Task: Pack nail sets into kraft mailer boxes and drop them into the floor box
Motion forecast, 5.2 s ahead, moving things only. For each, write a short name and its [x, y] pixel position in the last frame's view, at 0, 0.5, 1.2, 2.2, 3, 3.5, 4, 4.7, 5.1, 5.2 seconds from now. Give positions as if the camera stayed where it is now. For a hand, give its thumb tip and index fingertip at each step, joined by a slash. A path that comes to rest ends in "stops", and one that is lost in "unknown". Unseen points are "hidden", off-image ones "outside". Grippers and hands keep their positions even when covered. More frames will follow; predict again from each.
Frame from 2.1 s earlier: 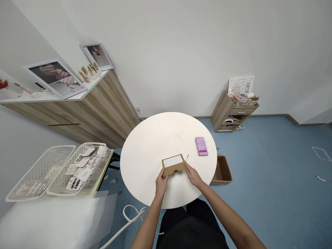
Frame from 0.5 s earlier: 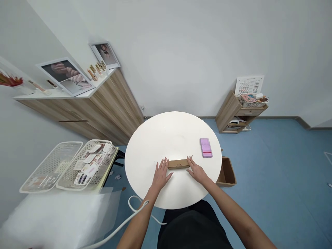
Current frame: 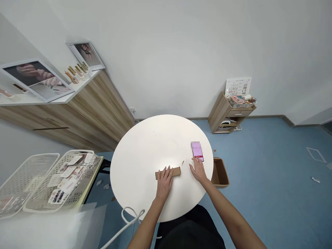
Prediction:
small kraft mailer box: [169, 173] [178, 171] [235, 183] [224, 176] [216, 181] [226, 185] hidden hidden hidden hidden
left hand: [170, 178]/[174, 168] [181, 174]/[182, 167] [228, 185]/[230, 178] [218, 183]/[215, 179] [216, 182]/[213, 181] [228, 191]/[227, 187] [203, 223]/[193, 209] outside outside/[80, 245] outside/[71, 241]
right hand: [191, 165]/[190, 158] [196, 157]/[196, 150] [245, 191]/[241, 177] [228, 177]/[224, 176] [216, 180]/[214, 177] [231, 190]/[229, 190] [222, 207]/[215, 205] [158, 207]/[155, 200] [119, 198]/[120, 193] [108, 195]/[109, 192]

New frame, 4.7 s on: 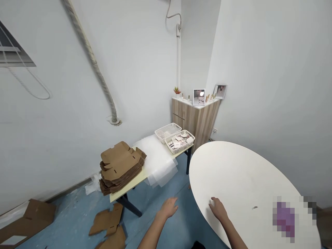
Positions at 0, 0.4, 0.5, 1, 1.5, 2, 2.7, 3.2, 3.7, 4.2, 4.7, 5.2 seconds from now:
clear plastic nail case: hidden hidden hidden hidden [165, 134] [165, 131] [200, 139] [228, 161] [231, 168] [225, 177] [216, 172] [216, 172]
left hand: [178, 206]/[179, 199] [168, 173]/[170, 169] [167, 167]/[168, 164] [168, 142]/[167, 138] [168, 142]/[167, 136] [168, 142]/[166, 136] [203, 146]/[200, 138] [227, 160]/[228, 161] [228, 166]/[228, 168] [218, 171]/[217, 173] [202, 160]/[203, 160] [172, 149]/[174, 147]
right hand: [212, 203]/[210, 198] [194, 168]/[193, 167] [191, 161]/[190, 160] [180, 138]/[179, 137] [168, 136]/[166, 135] [169, 133]/[168, 133] [205, 138]/[202, 140] [229, 164]/[228, 160] [237, 170]/[231, 166] [236, 181]/[231, 184] [224, 173]/[224, 172] [183, 143]/[183, 141]

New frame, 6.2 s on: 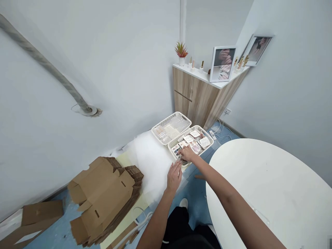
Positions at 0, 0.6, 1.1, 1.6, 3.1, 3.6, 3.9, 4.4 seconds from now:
clear plastic nail case: [258, 214] [258, 214] [258, 214] [265, 216] [257, 215] [269, 195] [269, 198] [272, 200]
press-on nail set card: [179, 154] [230, 166] [251, 206] [251, 207] [255, 214] [270, 195] [270, 197] [272, 200]
left hand: [180, 169]/[184, 163] [211, 175]/[212, 165] [238, 208]/[246, 194] [242, 208]/[250, 198] [242, 220]/[250, 210] [247, 224]/[245, 202] [248, 221]/[244, 203] [174, 205]/[172, 194]
right hand: [183, 156]/[180, 156] [231, 163]/[231, 162] [256, 205]/[254, 204] [267, 221]/[265, 215] [254, 223]/[257, 210] [271, 203]/[271, 193] [264, 198]/[265, 188] [196, 191]/[193, 181]

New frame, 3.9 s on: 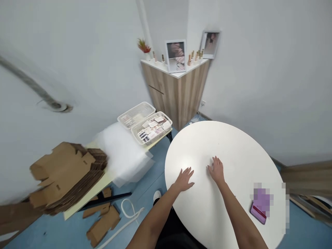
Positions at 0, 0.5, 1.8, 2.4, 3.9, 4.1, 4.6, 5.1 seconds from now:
press-on nail set card: [215, 164] [216, 166] [216, 166] [216, 166] [216, 166] [216, 166] [215, 164] [208, 166]
white foam wrapping sheet: [123, 152] [123, 152] [123, 152] [115, 154] [191, 170] [192, 172] [191, 177] [191, 177]
left hand: [193, 184]/[193, 171] [131, 179]/[131, 170] [122, 166]/[118, 156] [109, 158]/[114, 156] [195, 191]/[197, 178] [194, 192]/[195, 179] [195, 186]/[197, 172] [187, 195]/[192, 186]
right hand: [209, 165]/[211, 158] [150, 165]/[149, 158] [133, 163]/[130, 162] [122, 168]/[120, 151] [212, 197]/[205, 191] [207, 203]/[202, 192] [215, 171]/[218, 161] [208, 171]/[210, 161]

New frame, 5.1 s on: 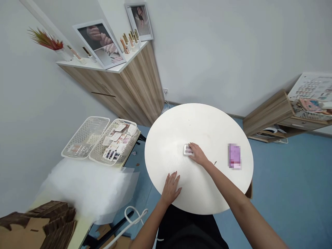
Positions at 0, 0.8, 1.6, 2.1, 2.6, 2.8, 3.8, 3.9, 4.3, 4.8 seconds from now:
clear plastic nail case: [188, 150] [179, 175] [178, 180] [179, 178] [180, 177] [178, 176] [179, 184] [179, 184] [179, 183] [177, 173]
press-on nail set card: [188, 150] [179, 175] [178, 180] [179, 178] hidden hidden hidden hidden hidden hidden
left hand: [180, 187]/[181, 176] [172, 189]/[176, 185] [170, 186]/[171, 188] [171, 184]/[174, 178] [176, 185]/[180, 176] [176, 183]/[180, 174] [178, 193]/[181, 182] [178, 193]/[181, 182] [176, 186]/[178, 182] [175, 173]/[175, 171]
right hand: [190, 155]/[188, 145] [181, 180]/[178, 168] [187, 182]/[188, 184] [187, 176]/[188, 179] [184, 180]/[181, 174] [184, 183]/[180, 173] [185, 188]/[180, 182] [185, 189]/[180, 183] [185, 184]/[182, 182] [183, 172]/[181, 170]

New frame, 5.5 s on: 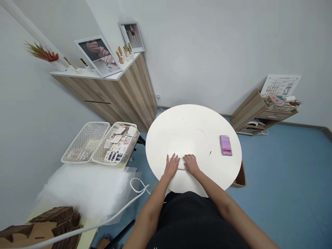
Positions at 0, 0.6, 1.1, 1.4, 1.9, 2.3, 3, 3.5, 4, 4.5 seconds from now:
left hand: [177, 164]/[181, 158] [181, 173]/[181, 164] [178, 167]/[180, 162] [178, 168]/[184, 159] [177, 169]/[183, 158] [178, 168]/[183, 158] [183, 175]/[186, 162] [180, 175]/[183, 163] [170, 169]/[165, 165] [175, 164]/[174, 164]
right hand: [185, 163]/[182, 159] [186, 172]/[182, 163] [186, 164]/[184, 164] [185, 160]/[184, 160] [186, 157]/[185, 154] [193, 160]/[198, 158] [192, 163]/[192, 162] [185, 167]/[182, 161] [184, 173]/[180, 164] [185, 174]/[181, 164]

